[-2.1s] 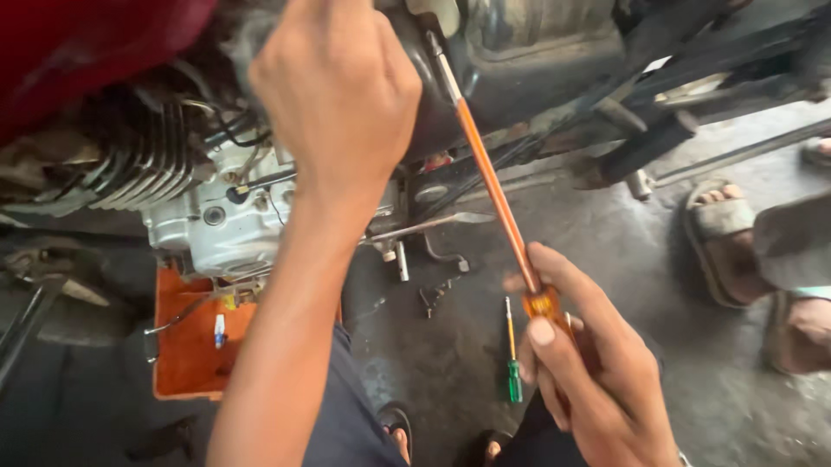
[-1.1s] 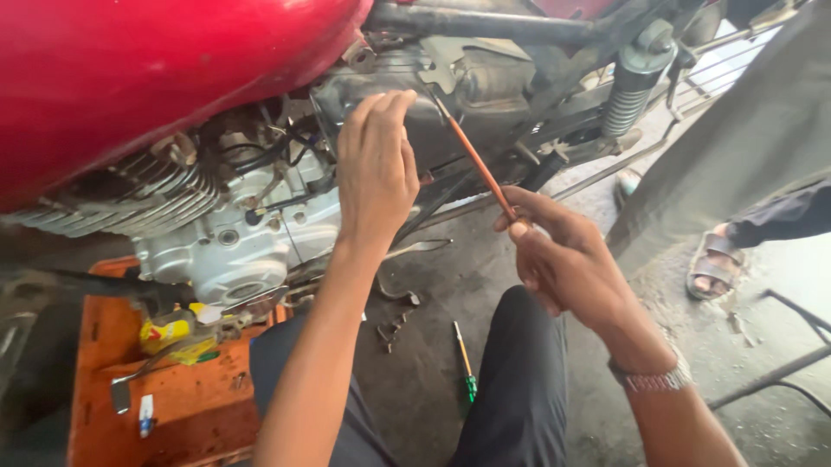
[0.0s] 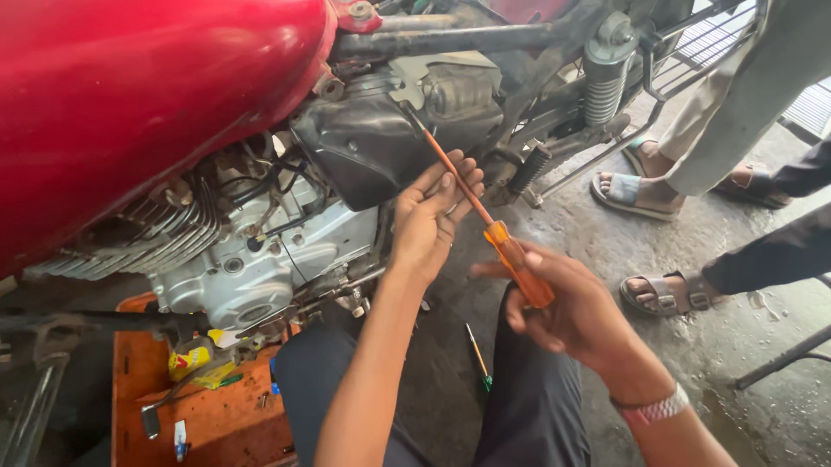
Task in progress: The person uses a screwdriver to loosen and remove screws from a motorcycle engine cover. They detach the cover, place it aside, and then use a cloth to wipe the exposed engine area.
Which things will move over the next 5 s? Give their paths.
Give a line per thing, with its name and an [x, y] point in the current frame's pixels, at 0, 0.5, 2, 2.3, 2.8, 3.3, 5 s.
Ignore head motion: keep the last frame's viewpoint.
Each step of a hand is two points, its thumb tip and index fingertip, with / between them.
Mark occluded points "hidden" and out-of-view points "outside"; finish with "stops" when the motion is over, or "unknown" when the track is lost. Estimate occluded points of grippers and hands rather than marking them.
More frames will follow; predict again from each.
large orange screwdriver: [479, 210] [484, 208] [491, 234] [492, 242] [524, 339] [564, 325] [487, 314]
small metal screw: [404, 104] [402, 106] [416, 123] [423, 134] hidden hidden [431, 342]
left hand: [449, 174]/[460, 157] [459, 174]/[461, 147] [477, 211]/[468, 166] [456, 191]/[467, 166] [441, 209]/[459, 200] [453, 333]/[454, 334] unknown
right hand: [530, 252]/[496, 224] [526, 273]/[520, 226] [539, 326]/[551, 280] [524, 309]/[528, 272] [577, 415]/[571, 379] [592, 371]/[583, 352] [486, 372]/[476, 349]

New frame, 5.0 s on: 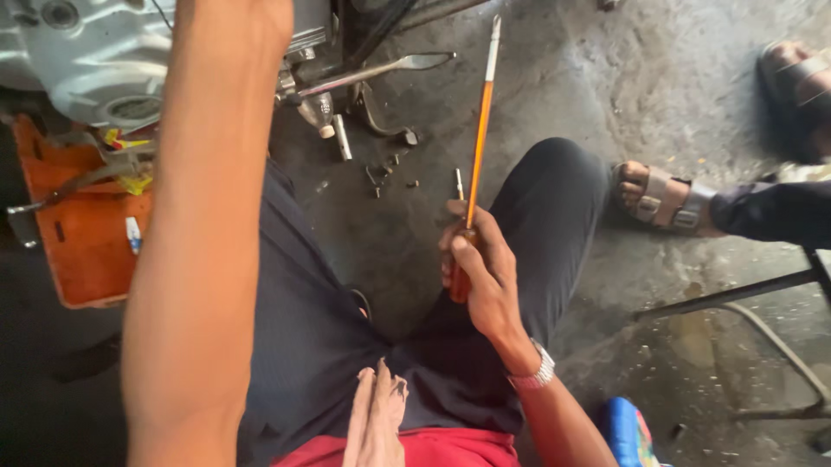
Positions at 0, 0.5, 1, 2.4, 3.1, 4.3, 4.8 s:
large orange screwdriver: [478, 162] [481, 244] [480, 208] outside outside outside outside
right hand: [455, 238]/[451, 206] [472, 306]/[466, 251] [468, 257]/[460, 239] outside outside [428, 73]/outside outside

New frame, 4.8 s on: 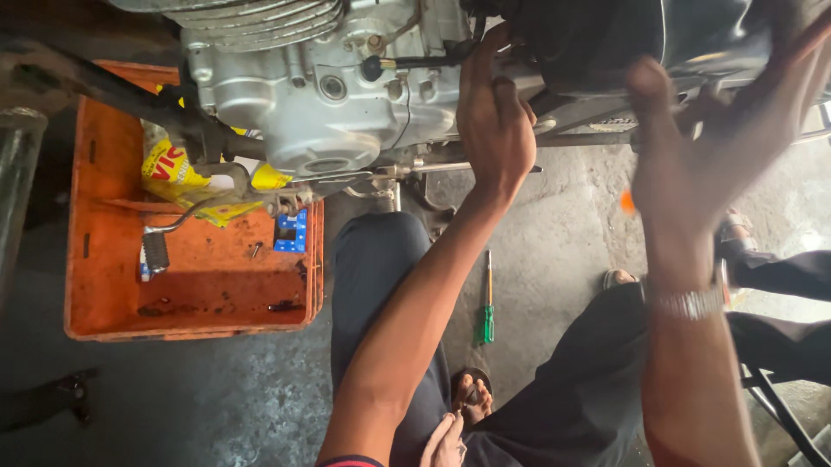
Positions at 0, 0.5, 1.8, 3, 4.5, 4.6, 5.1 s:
large orange screwdriver: [740, 110] [631, 160] [473, 317] stops
black motorcycle side cover: [630, 39] [615, 61] [715, 52] [791, 40] [662, 97] [663, 98] [721, 103]
left hand: [496, 85]/[508, 31] [501, 87]/[508, 22] [484, 69]/[494, 30] [498, 67]/[485, 58] [495, 50]/[496, 47] [494, 48]/[490, 32] [568, 53]/[507, 19]
right hand: [654, 91]/[722, 39] [601, 30]/outside [787, 40]/[789, 25] [811, 22]/outside outside/[808, 47] [820, 76]/[792, 52] outside/[822, 68]

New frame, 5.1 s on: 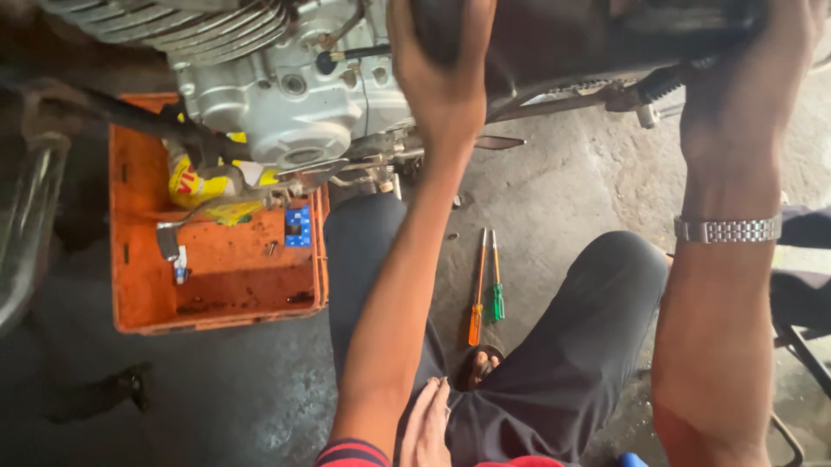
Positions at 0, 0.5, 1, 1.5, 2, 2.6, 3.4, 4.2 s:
black motorcycle side cover: [584, 36] [593, 166] [584, 193] [579, 193] [538, 183] [541, 190] stops
left hand: [482, 18]/outside [543, 261]/[480, 186] [526, 260]/[499, 205] [487, 230]/[468, 180] [517, 226]/[469, 190] [512, 201]/[493, 199] [500, 239]/[501, 225] [513, 151]/[517, 171]
right hand: outside [731, 143]/[705, 129] [667, 172]/[635, 160] [697, 165]/[659, 149] [740, 166]/[715, 160] [767, 179]/[757, 169] [604, 356]/[606, 340] [638, 89]/[643, 71]

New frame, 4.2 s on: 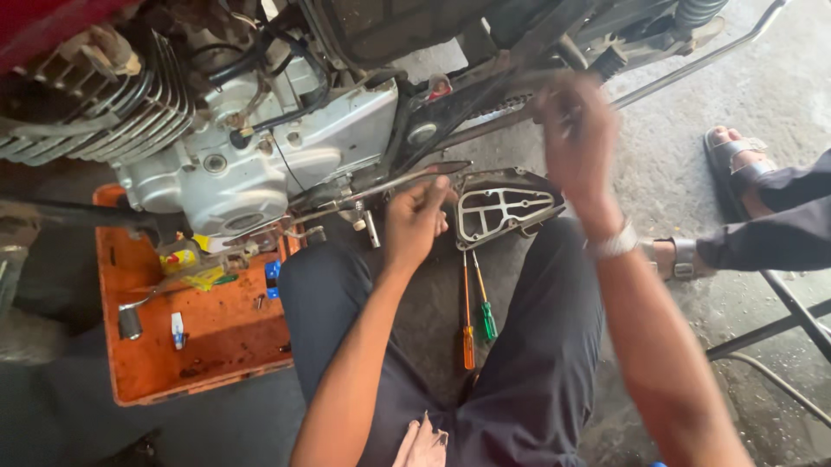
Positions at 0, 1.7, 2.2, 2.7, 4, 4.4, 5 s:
left hand: [444, 180]/[457, 195] [487, 263]/[484, 249] [488, 268]/[487, 249] [489, 257]/[487, 238] [488, 249]/[485, 231] stops
right hand: [546, 101]/[546, 84] [617, 26]/[617, 0] unknown

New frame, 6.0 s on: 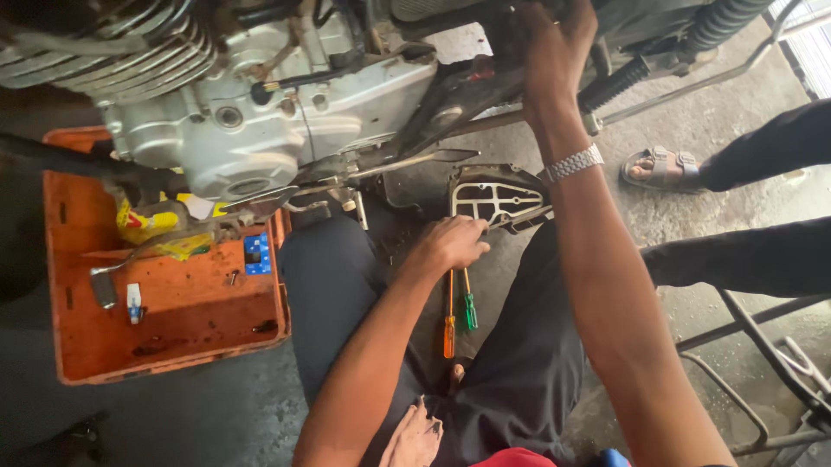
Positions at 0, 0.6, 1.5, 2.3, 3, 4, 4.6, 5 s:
green-handled screwdriver: [469, 291] [469, 291] [463, 311] [529, 96] [496, 134] [530, 132] [515, 158] [481, 111]
left hand: [487, 245]/[484, 228] [480, 241]/[476, 227] [455, 180]/[454, 179] [444, 160]/[445, 134] [464, 159]/[465, 127] [485, 169]/[482, 161] [480, 172]/[506, 176] [453, 156]/[462, 145]
right hand: [527, 5]/outside [548, 21]/[547, 26] [456, 297]/[459, 293] [524, 97]/[529, 76] [506, 141]/[512, 127] [556, 102]/[571, 73] [570, 108]/[560, 111] [518, 111]/[503, 72]

